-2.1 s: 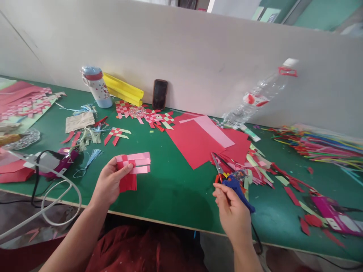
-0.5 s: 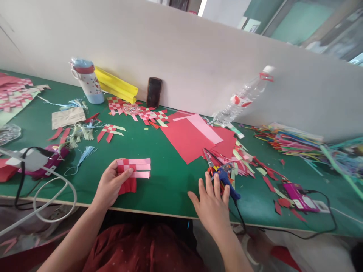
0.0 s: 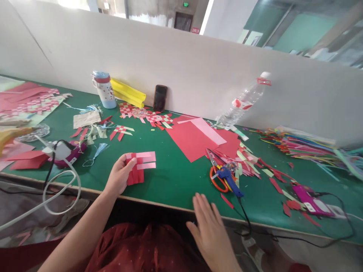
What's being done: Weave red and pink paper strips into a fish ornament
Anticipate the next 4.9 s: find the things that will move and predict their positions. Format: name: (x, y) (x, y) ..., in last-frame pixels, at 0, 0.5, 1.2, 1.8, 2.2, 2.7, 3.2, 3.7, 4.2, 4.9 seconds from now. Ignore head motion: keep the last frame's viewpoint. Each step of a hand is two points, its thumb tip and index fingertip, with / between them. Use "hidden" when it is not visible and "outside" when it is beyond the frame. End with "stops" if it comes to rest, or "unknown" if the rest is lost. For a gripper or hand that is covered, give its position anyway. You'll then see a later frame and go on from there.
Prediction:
red and pink woven paper piece: (138, 164) (163, 172) (167, 175) (169, 182) (168, 180) stops
blue hot glue gun: (228, 178) (228, 178) (228, 178) (228, 178) (228, 178) (228, 178) (228, 178) (228, 178) (229, 176) (189, 200)
left hand: (139, 158)/(137, 158) (155, 163)/(155, 164) (166, 179)/(161, 167) (152, 182)/(154, 172) (159, 188)/(166, 186) (164, 190)/(166, 187) (164, 185)/(166, 186) stops

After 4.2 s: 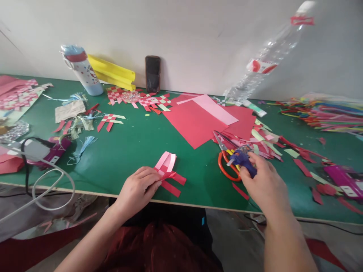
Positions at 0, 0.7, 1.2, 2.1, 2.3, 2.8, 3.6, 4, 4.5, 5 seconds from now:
blue hot glue gun: (243, 161) (193, 197) (188, 194) (185, 193) (192, 194) (277, 176) (247, 166) stops
left hand: (159, 180)/(163, 180) (158, 180)/(164, 180) (157, 180)/(164, 180) (159, 181)/(164, 181) (159, 182)/(164, 181) (160, 188)/(165, 186) (164, 205)/(167, 186) (164, 207)/(167, 186) (164, 205)/(167, 184) (160, 209)/(165, 188)
right hand: (243, 166)/(249, 153) (193, 207)/(188, 193) (189, 203)/(185, 188) (187, 200)/(184, 186) (195, 200)/(189, 181) (262, 182)/(265, 169) (219, 184)/(212, 169) (176, 193)/(172, 183) (179, 191)/(172, 182) (179, 191)/(172, 182)

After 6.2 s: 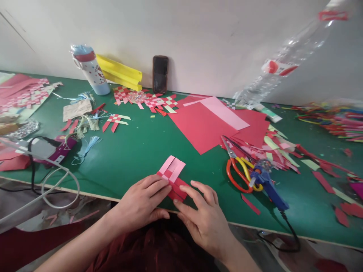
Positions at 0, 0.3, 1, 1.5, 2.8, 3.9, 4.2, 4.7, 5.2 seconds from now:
left hand: (171, 219)/(171, 188) (170, 213)/(171, 187) (171, 210)/(172, 187) (170, 208)/(172, 188) (167, 182)/(171, 177) (161, 215)/(166, 194) (160, 213)/(166, 194) (160, 216)/(168, 193) (161, 216)/(167, 197)
right hand: (182, 211)/(174, 203) (193, 180)/(193, 165) (179, 168)/(178, 162) (183, 174)/(182, 173) (187, 192)/(184, 189) (174, 197)/(169, 188) (176, 196)/(170, 189) (179, 207)/(173, 201) (185, 209)/(179, 195)

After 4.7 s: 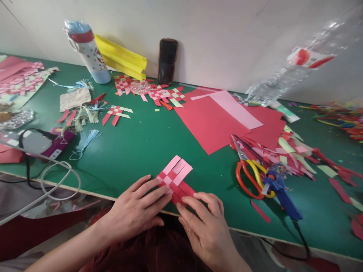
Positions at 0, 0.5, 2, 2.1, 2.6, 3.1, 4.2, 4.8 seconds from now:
red and pink woven paper piece: (175, 180) (174, 184) stops
blue hot glue gun: (280, 191) (280, 191) (280, 191) (280, 191) (280, 191) (282, 189) (335, 203) (213, 205)
left hand: (163, 219)/(172, 196) (165, 221)/(172, 201) (167, 191)/(175, 187) (167, 191)/(175, 188) (167, 190)/(178, 180) (171, 190)/(179, 183) (167, 187)/(175, 191) (166, 187)/(173, 192)
right hand: (184, 213)/(177, 206) (191, 215)/(185, 200) (197, 187)/(193, 170) (195, 187)/(189, 175) (192, 190)/(188, 179) (279, 186)/(287, 171) (306, 196)/(330, 175) (212, 204)/(212, 193)

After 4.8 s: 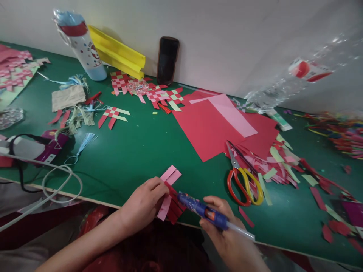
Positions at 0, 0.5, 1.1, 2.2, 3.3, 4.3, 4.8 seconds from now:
blue hot glue gun: (204, 211) (199, 207) (198, 208) hidden (258, 184) stops
left hand: (161, 194)/(167, 200) (163, 193)/(166, 201) (161, 194)/(166, 202) (167, 204)/(173, 194) (167, 219)/(168, 197) (164, 223)/(168, 198) (164, 223)/(166, 202)

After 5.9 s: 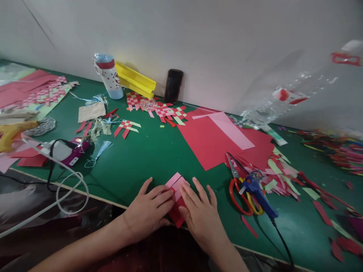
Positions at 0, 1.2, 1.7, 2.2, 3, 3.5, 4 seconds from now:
red and pink woven paper piece: (176, 196) (177, 196) (176, 186) (173, 184) (173, 188) (174, 192) (169, 196)
left hand: (172, 224)/(175, 203) (169, 198)/(175, 196) (172, 182)/(175, 180) (175, 190)/(170, 174) (175, 195)/(172, 178) (173, 200)/(172, 186) (155, 193)/(166, 194)
right hand: (182, 204)/(178, 188) (212, 204)/(209, 187) (192, 191)/(198, 175) (189, 189)/(196, 174) (191, 189)/(198, 173) (191, 188)/(199, 171) (200, 191)/(206, 176)

